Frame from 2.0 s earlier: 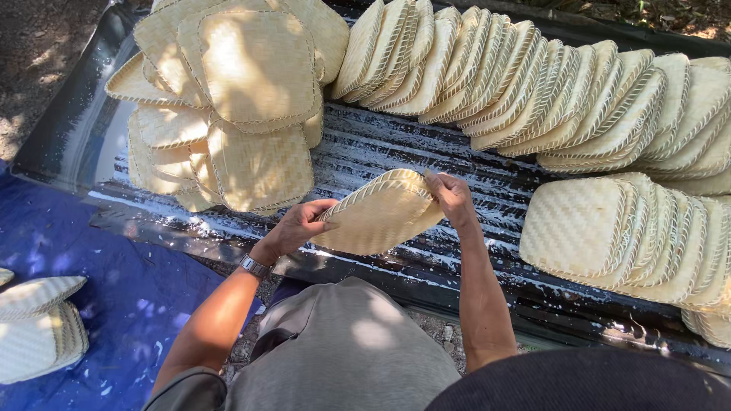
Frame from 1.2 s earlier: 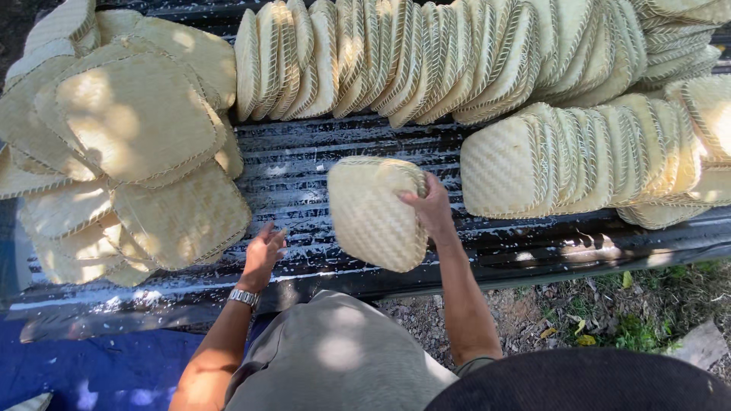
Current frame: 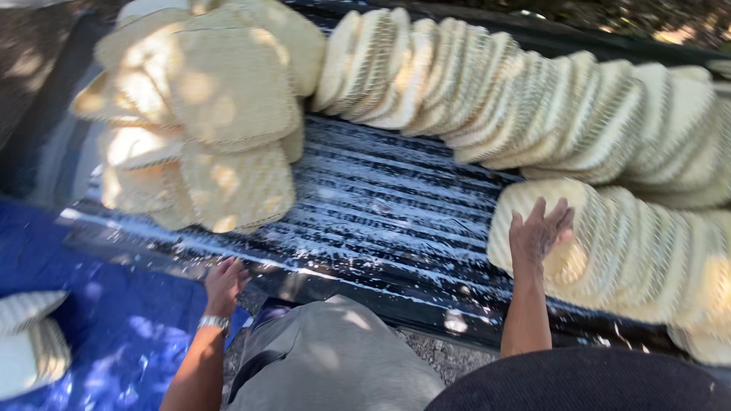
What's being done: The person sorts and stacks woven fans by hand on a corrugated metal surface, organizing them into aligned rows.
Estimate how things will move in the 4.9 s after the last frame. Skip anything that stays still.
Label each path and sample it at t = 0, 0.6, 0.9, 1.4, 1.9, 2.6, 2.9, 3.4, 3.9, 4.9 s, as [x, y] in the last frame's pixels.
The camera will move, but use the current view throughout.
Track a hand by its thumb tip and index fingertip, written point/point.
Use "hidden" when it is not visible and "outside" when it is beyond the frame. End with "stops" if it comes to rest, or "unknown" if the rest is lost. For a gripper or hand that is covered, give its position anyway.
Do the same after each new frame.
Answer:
bunch of cream woven fans: [228, 86] [228, 86] [228, 86] [234, 77] [217, 76] [301, 158] [369, 210] [341, 206] [365, 207] [379, 201]
left hand: [240, 260]/[240, 257] [225, 214]/[227, 212] [226, 166]/[213, 157] [239, 125]/[228, 118] [209, 114]/[217, 113] [288, 194]/[292, 187] [352, 225]/[367, 225] [352, 201]/[348, 185] [368, 197]/[366, 181] [380, 193]/[381, 179]
right hand: [514, 216]/[540, 200] [320, 181]/[332, 165] [313, 116]/[330, 112] [304, 106]/[317, 107] [298, 110]/[315, 103] [380, 185]/[394, 167] [422, 225]/[446, 219] [361, 226]/[374, 213] [381, 192]/[375, 197] [375, 209]/[394, 191]

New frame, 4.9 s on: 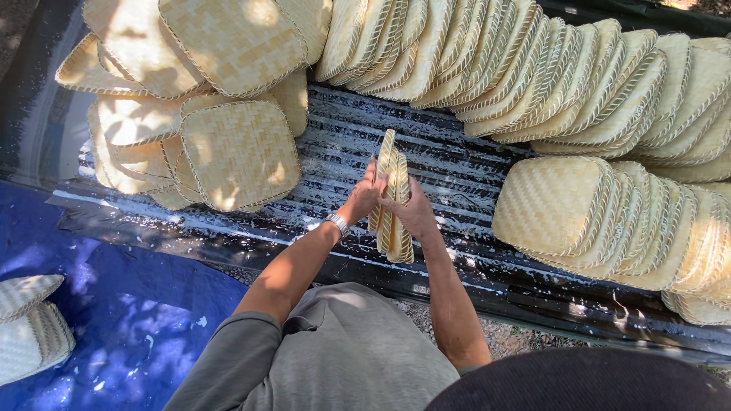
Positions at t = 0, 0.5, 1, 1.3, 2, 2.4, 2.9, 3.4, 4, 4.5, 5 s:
bunch of cream woven fans: [392, 198] [392, 194] [402, 198] [402, 200] [417, 218] [416, 218] [551, 226] [544, 236] [521, 215] [519, 215] [522, 208]
left hand: [384, 182]/[384, 166] [375, 191]/[383, 176] [376, 179]/[387, 187] [356, 198]/[363, 203] [282, 259]/[267, 245] [305, 263]/[289, 246] [430, 248]/[429, 226] [515, 271]/[518, 236] [504, 256]/[517, 222] [499, 251]/[510, 217] [502, 262]/[510, 216]
right hand: [383, 201]/[401, 181] [391, 187]/[404, 172] [380, 214]/[418, 180] [389, 216]/[417, 175] [397, 238]/[422, 192] [400, 234]/[422, 188] [546, 239]/[611, 215] [539, 241]/[594, 228] [456, 261]/[457, 262] [461, 260]/[462, 261] [470, 255]/[494, 255]

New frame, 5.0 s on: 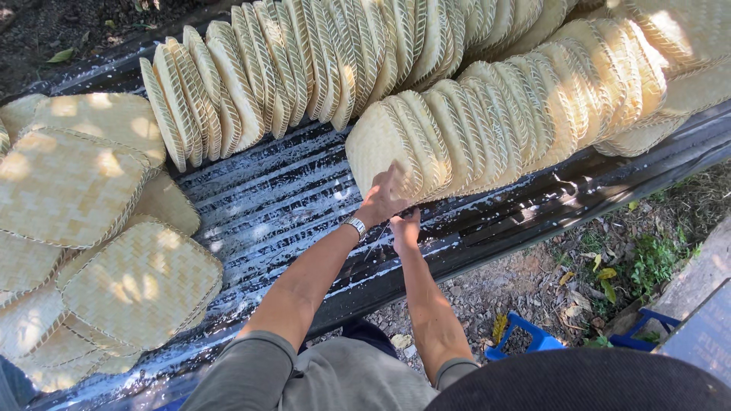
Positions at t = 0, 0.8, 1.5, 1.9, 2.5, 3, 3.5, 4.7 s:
bunch of cream woven fans: [391, 151] [398, 163] [425, 157] [425, 158] [396, 143] stops
yellow checkered woven fan: [69, 186] [69, 186] [69, 186] [69, 186] [69, 186] [69, 186] [93, 162] [196, 256]
square woven fan with stitched rim: [142, 285] [142, 285] [142, 285] [142, 285] [142, 285] [164, 260] [174, 259] [160, 261]
left hand: [409, 204]/[390, 163] [388, 188]/[370, 177] [421, 194]/[392, 161] [415, 183]/[388, 155] [267, 207]/[241, 205] [144, 295]/[121, 305] [174, 275]/[142, 285] [168, 269]/[174, 270]
right hand: [391, 215]/[412, 199] [447, 189]/[471, 184] [467, 197]/[497, 184] [462, 206]/[491, 194] [319, 202]/[328, 182] [218, 245]/[213, 226] [164, 147]/[182, 156] [261, 239]/[256, 240]

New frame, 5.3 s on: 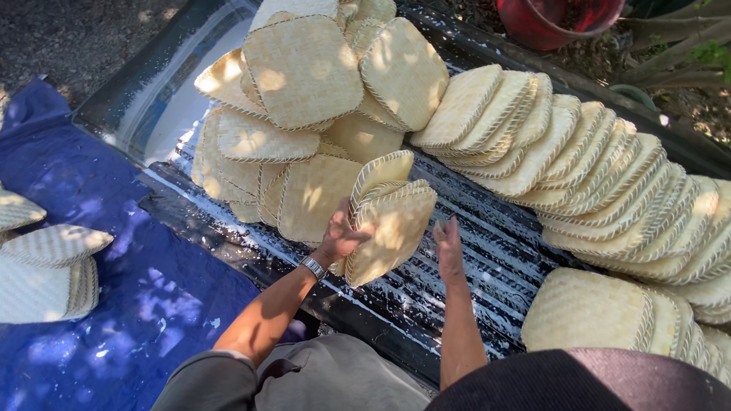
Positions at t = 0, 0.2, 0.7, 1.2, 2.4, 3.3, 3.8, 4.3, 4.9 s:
yellow checkered woven fan: [391, 234] [439, 260] [441, 275] [425, 277] [600, 325] [588, 326] [575, 328] [586, 326] [579, 315]
square woven fan with stitched rim: [375, 194] [433, 219] [431, 246] [422, 252] [638, 344] [633, 345] [633, 341] [642, 338] [636, 326]
left hand: [375, 233]/[363, 199] [399, 270]/[393, 235] [391, 301]/[397, 266] [367, 283]/[376, 260] [541, 342]/[525, 301] [549, 350]/[528, 302] [532, 335]/[525, 297] [551, 347]/[540, 305] [527, 334]/[518, 295]
right hand: [436, 225]/[453, 214] [502, 235]/[485, 214] [483, 250]/[464, 240] [429, 309]/[421, 248] [601, 342]/[638, 350] [597, 382]/[616, 383] [602, 354]/[655, 365] [613, 329]/[666, 323] [592, 331]/[641, 330]

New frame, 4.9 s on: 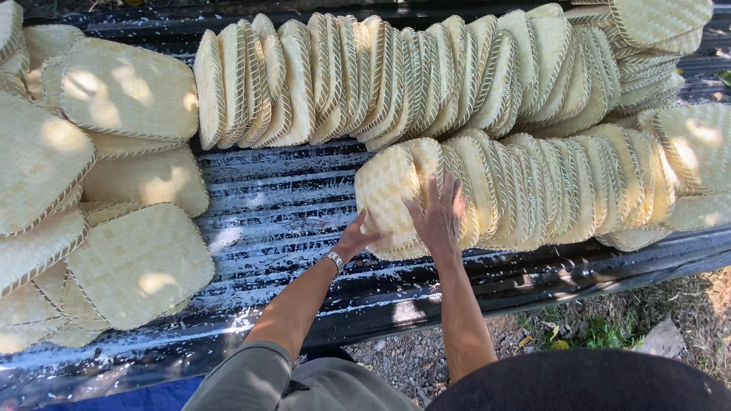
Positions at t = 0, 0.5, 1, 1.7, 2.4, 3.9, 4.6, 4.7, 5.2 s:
square woven fan with stitched rim: [427, 177] [407, 178] stops
square cream woven fan: [32, 162] [32, 162] [32, 162] [27, 138] [40, 162] [256, 242] [258, 236] [260, 239] [289, 239]
pale ribbed woven fan: [40, 245] [40, 245] [40, 245] [68, 228] [71, 246] [220, 250] [283, 222] [284, 224] [279, 202]
left hand: [385, 236]/[366, 209] [353, 230]/[338, 212] [160, 264]/[143, 263] [74, 251]/[61, 249] [70, 280]/[65, 272] [233, 264]/[235, 264] [306, 230]/[305, 217] [307, 233]/[305, 220] [299, 239]/[303, 232]
right hand: [407, 202]/[435, 176] [379, 211]/[395, 192] [260, 260]/[265, 240] [139, 137]/[148, 146] [184, 157]/[175, 147] [312, 265]/[323, 279] [294, 222]/[303, 198] [300, 218]/[308, 202] [318, 211]/[316, 205]

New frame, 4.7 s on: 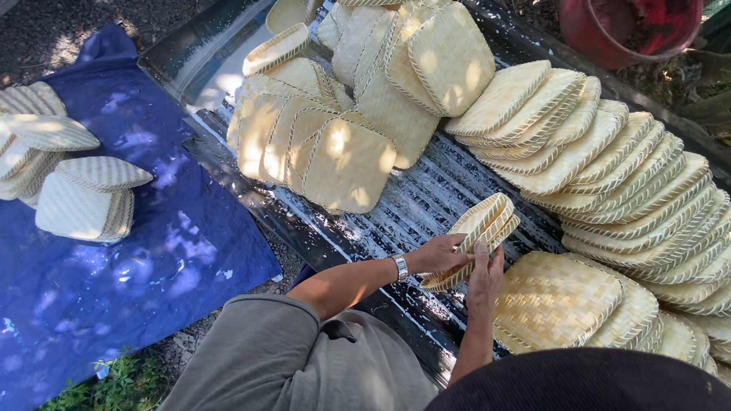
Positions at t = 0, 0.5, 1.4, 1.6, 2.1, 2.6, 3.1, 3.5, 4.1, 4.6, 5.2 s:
square cream woven fan: [489, 237] [483, 256] [521, 232] [511, 227] [504, 217] [474, 206] [442, 210] [441, 220] [426, 223] [395, 201] [360, 197]
pale ribbed woven fan: [469, 237] [482, 219] [488, 231] [471, 237] [454, 242] [432, 234] [430, 216] [429, 220] [419, 218] [387, 199] [363, 194]
tan woven fan with stitched rim: [348, 166] [348, 166] [348, 166] [348, 166] [348, 166] [357, 186] [407, 205] [415, 211] [412, 218] [374, 194] [361, 179]
left hand: [471, 259]/[475, 249] [459, 256]/[463, 254] [469, 270]/[479, 254] [466, 268]/[469, 245] [340, 176]/[307, 143] [359, 196]/[344, 189] [417, 224]/[417, 212] [415, 228]/[425, 228] [411, 235]/[423, 221] [390, 212]/[388, 196] [317, 175]/[334, 173]
right hand: [484, 245]/[493, 239] [492, 253]/[490, 247] [485, 233]/[526, 240] [478, 243]/[537, 236] [479, 252]/[526, 237] [457, 242]/[497, 221] [426, 216]/[464, 207] [433, 220]/[447, 211] [442, 240]/[426, 221] [397, 216]/[395, 202] [412, 233]/[410, 221]

